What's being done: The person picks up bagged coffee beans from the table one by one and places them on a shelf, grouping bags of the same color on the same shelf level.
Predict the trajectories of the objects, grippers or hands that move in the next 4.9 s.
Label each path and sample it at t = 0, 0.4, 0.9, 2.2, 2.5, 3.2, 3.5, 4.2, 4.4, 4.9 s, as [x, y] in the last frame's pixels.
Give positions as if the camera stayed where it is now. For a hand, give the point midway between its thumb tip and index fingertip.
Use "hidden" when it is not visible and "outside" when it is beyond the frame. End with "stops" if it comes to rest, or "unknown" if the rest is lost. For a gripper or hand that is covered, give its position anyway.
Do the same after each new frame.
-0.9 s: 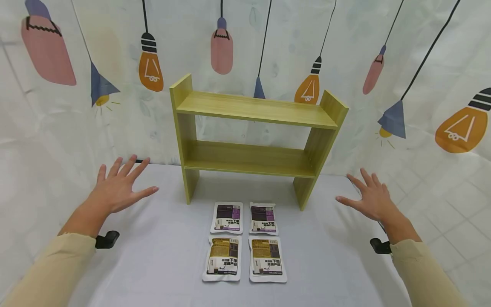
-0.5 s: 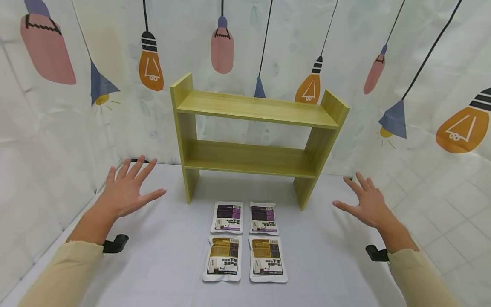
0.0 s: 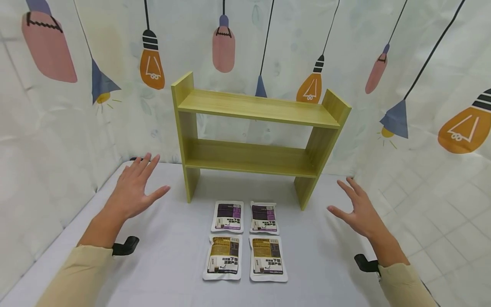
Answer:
left hand: [152, 172] [159, 168] [161, 162] [174, 140] stops
right hand: [329, 196] [317, 203] [298, 211] [267, 211] [262, 210] [257, 212] [255, 215] [255, 219] stops

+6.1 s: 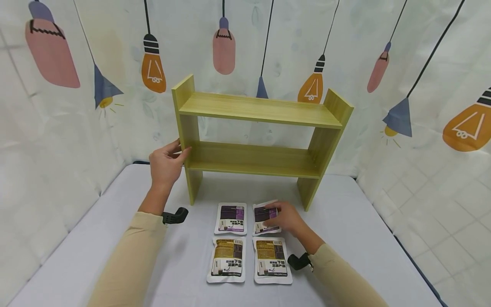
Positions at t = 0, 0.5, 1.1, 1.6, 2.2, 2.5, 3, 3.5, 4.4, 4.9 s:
white coffee bag with purple label: [267, 217] [267, 218] [268, 217] [270, 215] [275, 212] [276, 210] [279, 205] [283, 200] [287, 190] [290, 180]
right hand: [256, 218] [258, 218] [260, 218] [261, 216] [266, 211] [268, 209] [271, 203] [275, 198] [280, 188] [283, 178]

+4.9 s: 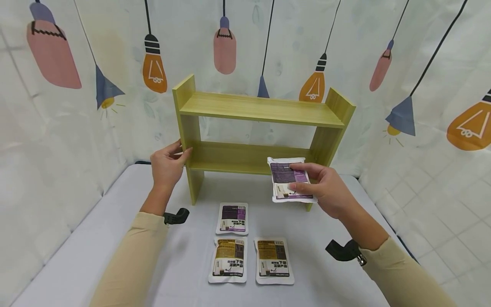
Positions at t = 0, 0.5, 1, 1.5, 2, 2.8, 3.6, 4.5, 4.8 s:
white coffee bag with purple label: [291, 180] [293, 169] [297, 158] [300, 145] [305, 132] [308, 123] [307, 120] [304, 114] [302, 113]
right hand: [284, 178] [286, 165] [289, 154] [294, 139] [298, 126] [303, 120] stops

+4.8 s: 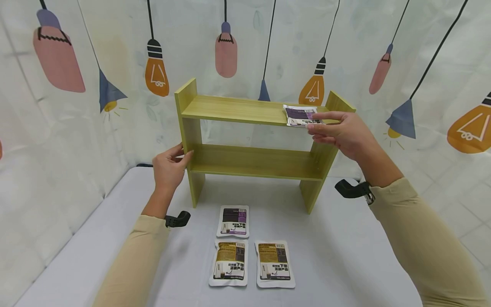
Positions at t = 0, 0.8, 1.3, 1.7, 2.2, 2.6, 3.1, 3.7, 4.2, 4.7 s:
right hand: [304, 119] [302, 119] [302, 119] [302, 118] [302, 117] [304, 115] [302, 126] [288, 152] [271, 168] [255, 182]

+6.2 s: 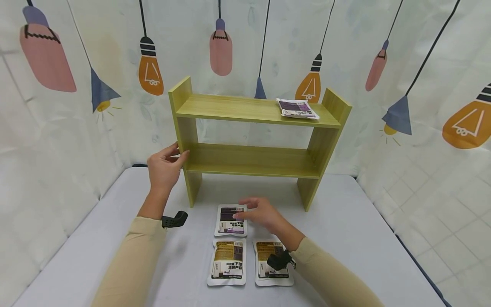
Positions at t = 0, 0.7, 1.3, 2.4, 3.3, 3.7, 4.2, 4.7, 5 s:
white coffee bag with purple label: [231, 220] [231, 220] [231, 220] [230, 220] [230, 219] [229, 218] [230, 212] [231, 205] [232, 201]
right hand: [228, 213] [222, 221] [223, 220] [220, 219] [220, 219] [220, 218] [221, 211] [223, 203] [225, 199]

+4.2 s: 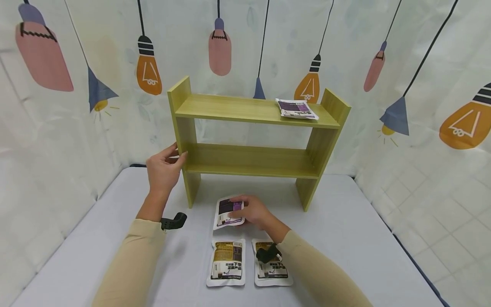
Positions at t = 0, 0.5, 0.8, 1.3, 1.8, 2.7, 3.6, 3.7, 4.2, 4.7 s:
white coffee bag with purple label: [229, 212] [230, 206] [231, 202] [231, 195] [231, 193] [231, 183] [231, 170] [231, 168] [230, 160] [228, 152]
right hand: [220, 211] [222, 203] [224, 199] [225, 192] [225, 191] [226, 182] [226, 169] [225, 168] [225, 161] [224, 153]

